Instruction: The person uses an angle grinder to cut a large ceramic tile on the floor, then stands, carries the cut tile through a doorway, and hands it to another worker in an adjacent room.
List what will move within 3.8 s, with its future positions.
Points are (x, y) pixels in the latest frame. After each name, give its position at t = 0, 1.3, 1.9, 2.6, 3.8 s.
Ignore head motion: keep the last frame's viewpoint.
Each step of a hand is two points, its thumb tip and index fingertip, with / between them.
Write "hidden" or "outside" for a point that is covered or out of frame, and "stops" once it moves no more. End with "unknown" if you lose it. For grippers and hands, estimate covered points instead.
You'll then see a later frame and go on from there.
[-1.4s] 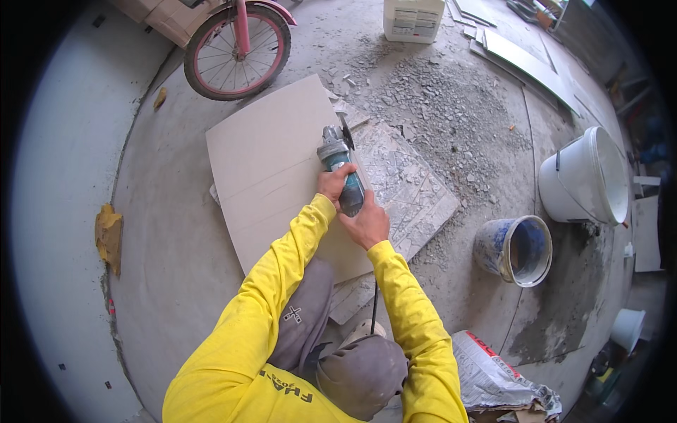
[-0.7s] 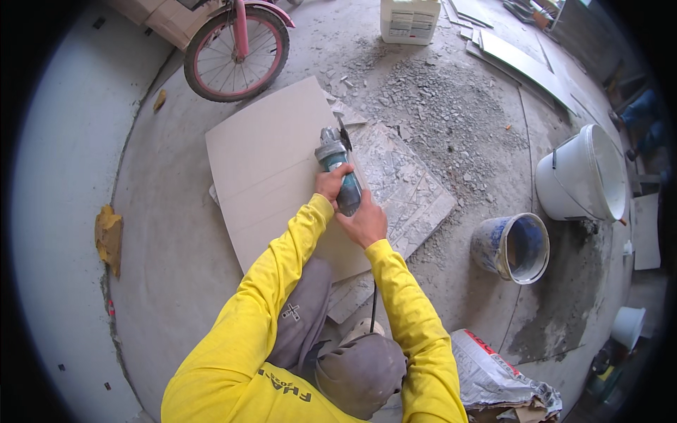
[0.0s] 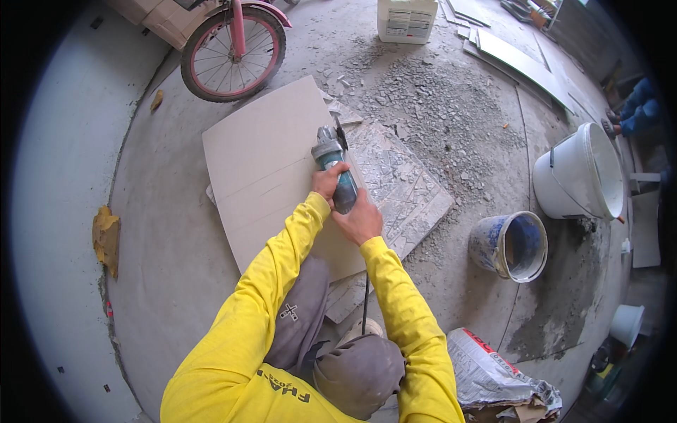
teal angle grinder: (333, 166) (335, 169) (336, 174) (337, 175) (340, 181)

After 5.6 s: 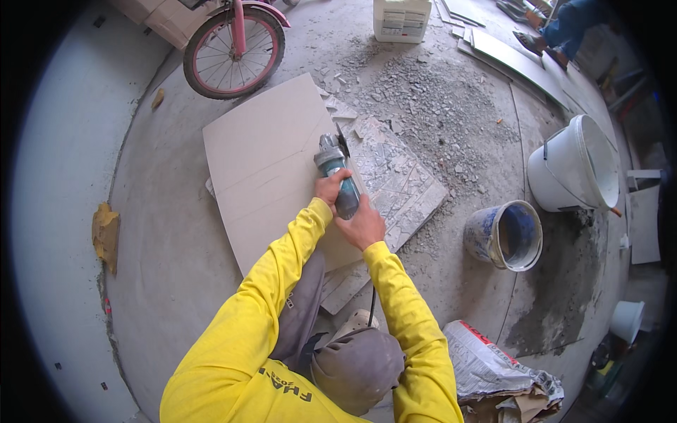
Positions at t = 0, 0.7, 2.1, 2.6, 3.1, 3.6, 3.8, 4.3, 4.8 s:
teal angle grinder: (335, 172) (338, 175) (339, 179) (338, 176) (340, 180) (341, 183) (338, 178) (343, 188) (343, 187)
left hand: (348, 171)/(347, 176) (351, 173)/(348, 178) (353, 178)/(350, 183) (351, 174)/(348, 180) (353, 178)/(350, 184) (354, 182)/(351, 187) (353, 178)/(350, 183) (356, 186)/(354, 192) (356, 186)/(353, 192)
right hand: (336, 218)/(361, 204) (339, 221)/(363, 206) (343, 226)/(365, 212) (341, 222)/(364, 208) (343, 226)/(365, 212) (345, 229)/(367, 216) (341, 225)/(365, 212) (346, 234)/(369, 220) (345, 235)/(369, 220)

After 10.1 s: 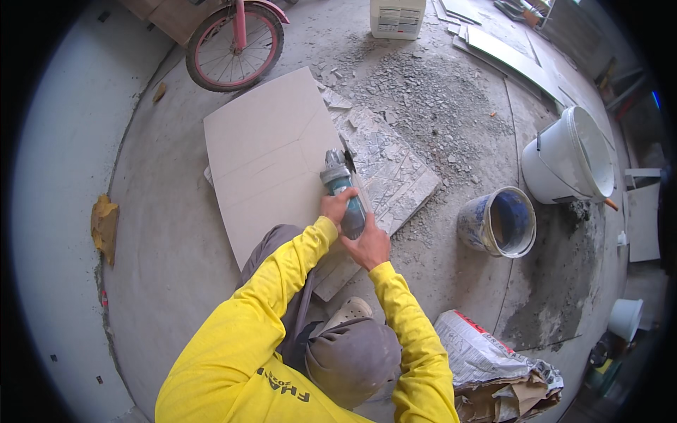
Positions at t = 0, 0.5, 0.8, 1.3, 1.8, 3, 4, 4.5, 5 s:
teal angle grinder: (342, 190) (343, 192) (340, 187) (342, 192) (344, 197) stops
left hand: (355, 190)/(352, 195) (355, 192)/(353, 197) (353, 187)/(351, 193) (355, 192)/(352, 197) (356, 197)/(353, 201) (358, 202)/(356, 206) stops
right hand: (342, 236)/(366, 220) (343, 237)/(367, 223) (341, 233)/(364, 219) (342, 238)/(366, 223) (345, 243)/(368, 229) (346, 247)/(369, 232) (345, 243)/(368, 228) (349, 253)/(371, 235) (347, 249)/(370, 233)

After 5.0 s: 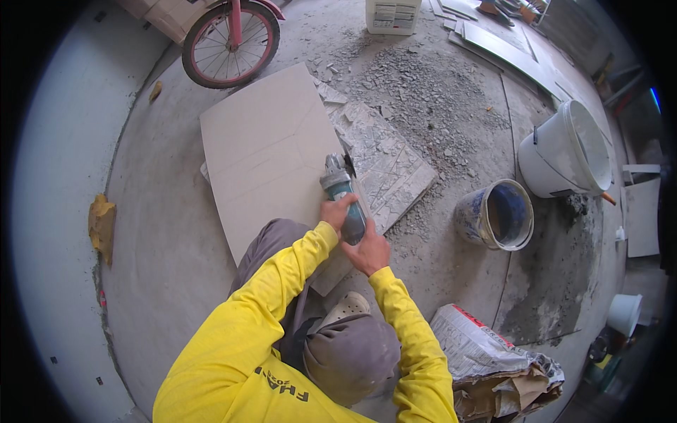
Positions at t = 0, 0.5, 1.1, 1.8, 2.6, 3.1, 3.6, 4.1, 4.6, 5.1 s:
teal angle grinder: (342, 195) (342, 195) (344, 202) (342, 195) (346, 207) (343, 199) (346, 205) (347, 210) (345, 202) (347, 209)
left hand: (354, 196)/(352, 200) (354, 195)/(351, 200) (357, 203)/(354, 207) (355, 196)/(354, 201) (359, 208)/(357, 211) (357, 201)/(355, 205) (358, 206)/(356, 209) (360, 210)/(358, 214) (358, 203)/(356, 206) (361, 210)/(358, 214)
right hand: (344, 242)/(367, 226) (342, 240)/(366, 223) (346, 250)/(369, 232) (345, 242)/(367, 226) (347, 254)/(371, 236) (345, 246)/(369, 230) (346, 252)/(370, 235) (346, 256)/(372, 236) (347, 249)/(369, 232) (349, 256)/(372, 237)

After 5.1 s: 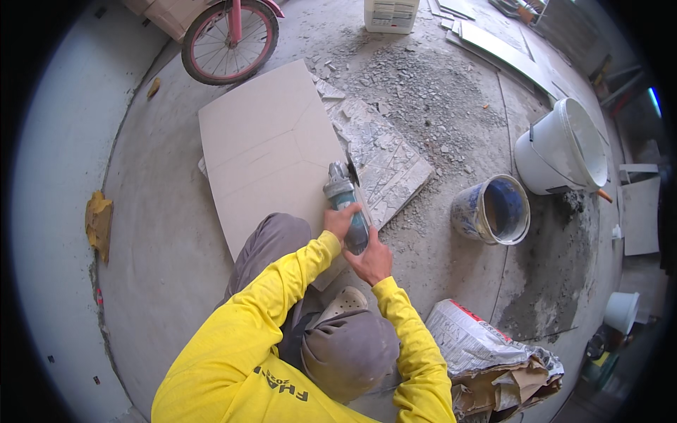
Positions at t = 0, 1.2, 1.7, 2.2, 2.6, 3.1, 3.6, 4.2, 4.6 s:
teal angle grinder: (345, 204) (345, 206) (348, 212) (347, 211) (346, 204) (349, 216) (349, 214) (349, 215) (352, 221)
left hand: (358, 205)/(355, 209) (357, 207)/(355, 211) (361, 213)/(358, 215) (361, 212)/(359, 215) (358, 206)/(355, 211) (364, 217)/(361, 220) (363, 215)/(360, 219) (363, 216)/(361, 220) (365, 221)/(362, 226)
right hand: (346, 251)/(370, 232) (345, 252)/(369, 234) (349, 257)/(372, 240) (348, 256)/(371, 239) (346, 251)/(369, 232) (350, 262)/(373, 244) (349, 259)/(371, 243) (350, 260)/(373, 244) (352, 266)/(375, 250)

